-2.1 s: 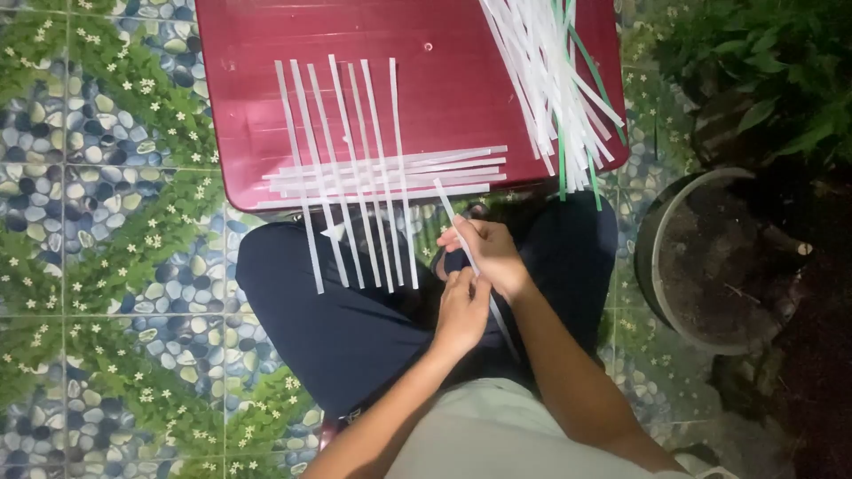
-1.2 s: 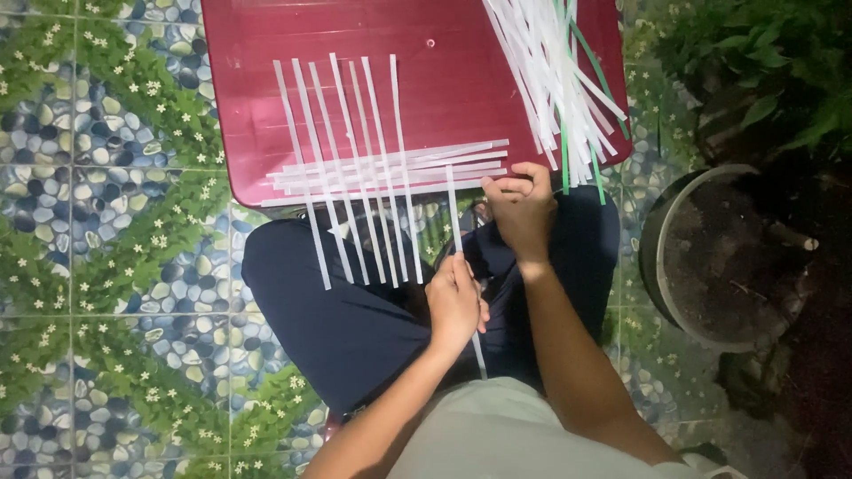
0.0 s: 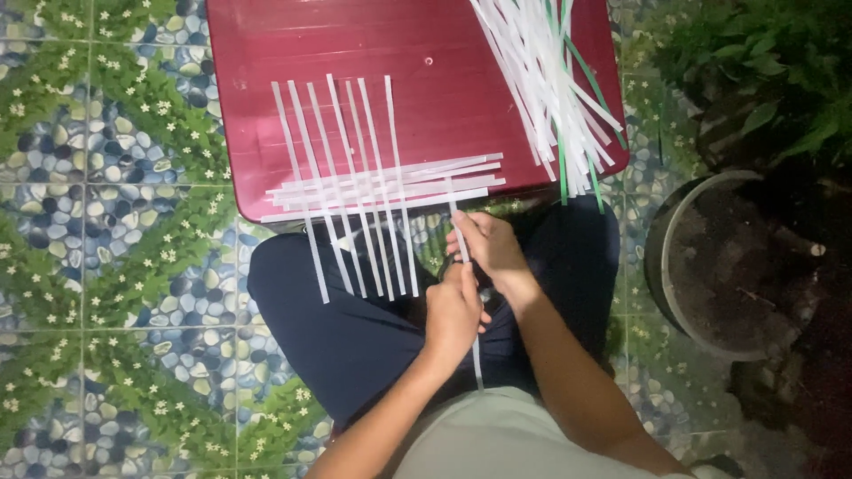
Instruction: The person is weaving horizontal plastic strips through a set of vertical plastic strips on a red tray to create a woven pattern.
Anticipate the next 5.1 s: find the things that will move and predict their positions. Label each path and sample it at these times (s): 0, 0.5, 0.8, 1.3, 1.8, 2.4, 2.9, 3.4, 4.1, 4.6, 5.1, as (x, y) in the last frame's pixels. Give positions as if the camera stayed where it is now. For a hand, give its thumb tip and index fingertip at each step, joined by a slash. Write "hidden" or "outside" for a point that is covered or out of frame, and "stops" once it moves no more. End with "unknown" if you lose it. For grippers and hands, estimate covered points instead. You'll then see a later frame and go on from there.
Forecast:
single white plastic strip: (470, 282) (478, 282) (482, 281) (500, 268) (509, 254) (527, 254) (514, 265) (505, 248) (508, 238) (515, 235) (517, 235)
left hand: (468, 264)/(479, 294) (438, 200)/(434, 194) (446, 181)/(451, 173) (439, 163)/(455, 140) (462, 165)/(452, 130) (475, 180)/(442, 126) (467, 174)/(433, 126) (477, 181)/(433, 124) stops
right hand: (457, 212)/(454, 222) (466, 221)/(460, 226) (471, 212)/(464, 218) (484, 194)/(478, 199) (497, 178)/(492, 187) (502, 177)/(500, 187) (482, 191)/(477, 195) (485, 175)/(479, 183) (485, 161)/(478, 155) (485, 165)/(481, 153) (478, 166)/(473, 158)

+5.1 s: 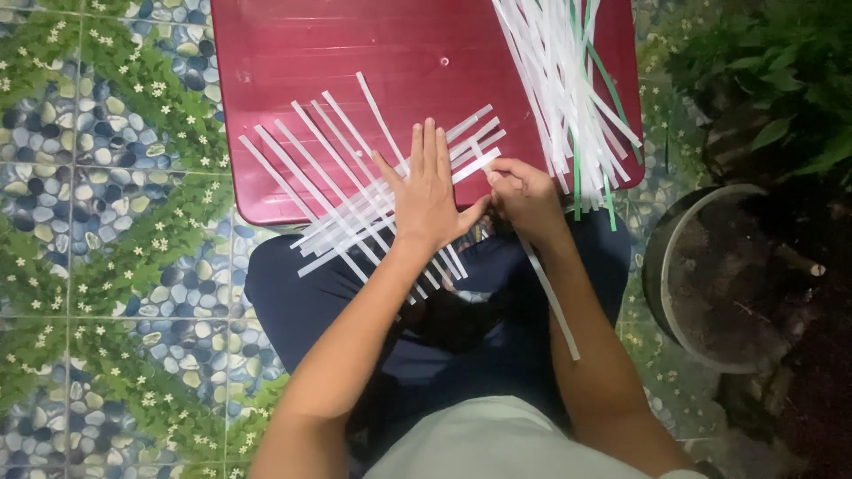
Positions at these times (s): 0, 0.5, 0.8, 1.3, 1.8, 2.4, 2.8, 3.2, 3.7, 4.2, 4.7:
single white plastic strip: (527, 250) (518, 240) (518, 241) (518, 241) (522, 244) (522, 245) (532, 258) (529, 254) (528, 251) (536, 260) (514, 272)
left hand: (485, 197)/(442, 129) (478, 202)/(437, 135) (477, 202)/(438, 131) (478, 202)/(447, 134) (481, 202)/(439, 136) (481, 198)/(430, 144) (488, 201)/(438, 136) (485, 196)/(442, 144) (484, 198)/(443, 138) (329, 139)/(279, 104) (364, 176)/(327, 143)
right hand: (492, 177)/(486, 167) (478, 174)/(469, 176) (480, 169)/(474, 171) (478, 173)/(472, 176) (484, 178)/(475, 180) (483, 179)/(475, 183) (493, 189)/(487, 193) (490, 184)/(484, 187) (491, 179)/(488, 183) (502, 189)/(499, 193) (473, 204)/(471, 201)

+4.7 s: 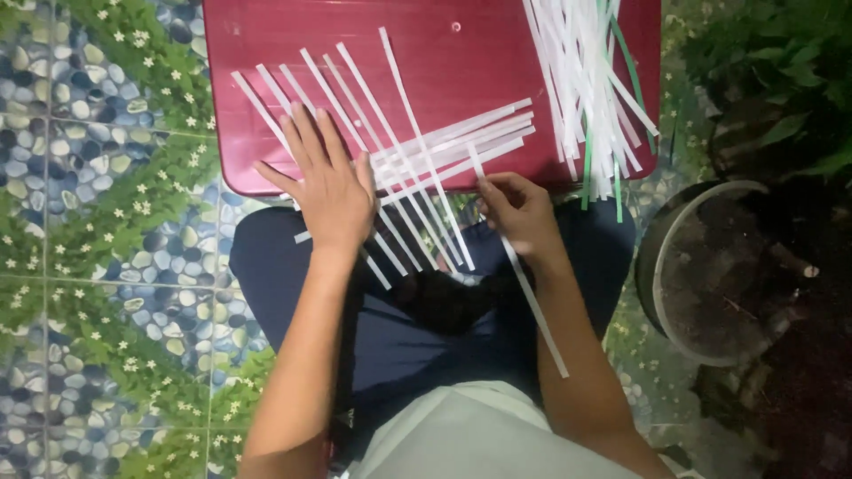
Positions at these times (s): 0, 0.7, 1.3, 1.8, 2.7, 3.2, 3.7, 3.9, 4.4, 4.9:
single white plastic strip: (515, 262) (500, 264) (500, 263) (499, 264) (501, 261) (503, 259) (512, 252) (520, 244) (529, 224) (536, 218)
left hand: (363, 150)/(324, 110) (367, 150)/(357, 106) (364, 151)/(358, 107) (364, 150)/(358, 107) (396, 143)/(451, 126) (423, 171)/(431, 137) stops
right hand: (477, 187)/(475, 184) (458, 186)/(452, 188) (456, 187)/(449, 188) (457, 190)/(452, 179) (467, 189)/(462, 170) (469, 184)/(464, 170) (478, 171)/(478, 164) (496, 162)/(493, 160) (517, 150)/(509, 153) (514, 141)/(505, 149)

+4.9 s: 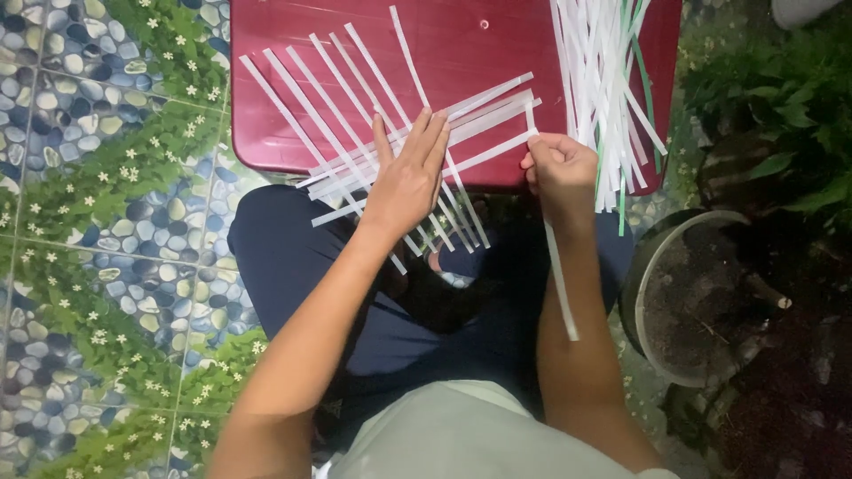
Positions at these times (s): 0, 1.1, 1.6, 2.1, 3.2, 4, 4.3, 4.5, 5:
single white plastic strip: (547, 221) (513, 235) (512, 235) (510, 232) (504, 217) (475, 172) (462, 146) (467, 142) (454, 126)
left hand: (440, 162)/(447, 126) (441, 160)/(449, 125) (440, 160)/(450, 119) (437, 149)/(427, 100) (436, 149)/(428, 108) (426, 144)/(427, 113) stops
right hand: (534, 142)/(523, 149) (475, 169)/(474, 177) (472, 169)/(473, 171) (471, 165)/(478, 162) (480, 168)/(478, 150) (481, 178)/(478, 163) (470, 158)/(467, 145) (479, 189)/(482, 163) (466, 167)/(471, 146)

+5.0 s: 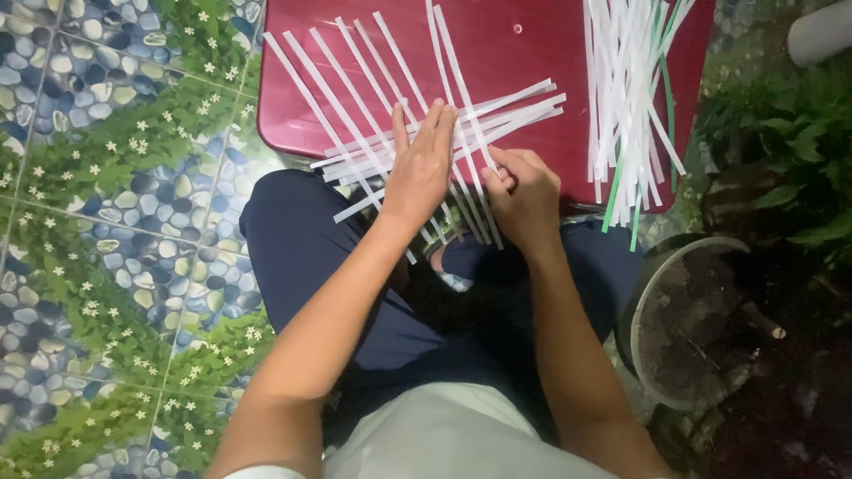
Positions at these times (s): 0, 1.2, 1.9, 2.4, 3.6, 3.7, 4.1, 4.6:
single white plastic strip: (477, 126) (477, 121) (463, 128) (475, 126) (490, 130) (490, 130) (490, 129) (502, 128)
woven lattice of white strips: (406, 146) (406, 146) (404, 148) (406, 138) (417, 133) (417, 132) (418, 128) (423, 125)
left hand: (449, 141)/(451, 111) (452, 137)/(452, 109) (432, 150)/(446, 108) (410, 110)/(378, 41) (439, 102)/(461, 63) (439, 102)/(460, 62) (439, 104)/(459, 65) (452, 100)/(475, 59)
right hand: (485, 169)/(492, 148) (482, 140)/(482, 93) (473, 150)/(462, 103) (459, 158)/(460, 119) (454, 152)/(445, 116) (454, 149)/(445, 115) (452, 145)/(445, 114) (461, 145)/(457, 106)

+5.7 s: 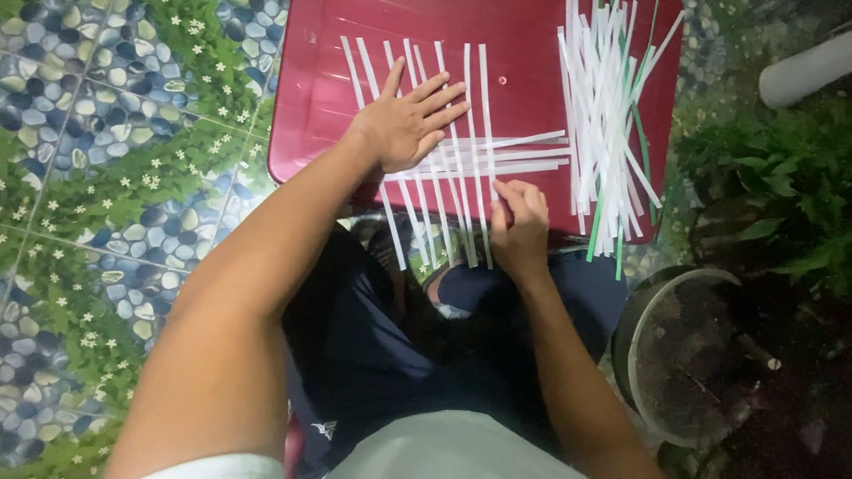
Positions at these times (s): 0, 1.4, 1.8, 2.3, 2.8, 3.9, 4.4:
left hand: (449, 135)/(469, 103) (448, 135)/(469, 103) (449, 135)/(468, 102) (450, 133)/(469, 102) (442, 143)/(422, 92) (472, 165)/(458, 101) (463, 159)/(426, 99)
right hand: (499, 203)/(496, 184) (490, 186)/(495, 127) (501, 204)/(490, 123) (494, 200)/(485, 122) (489, 205)/(484, 128) (483, 202)/(480, 123) (458, 207)/(455, 117)

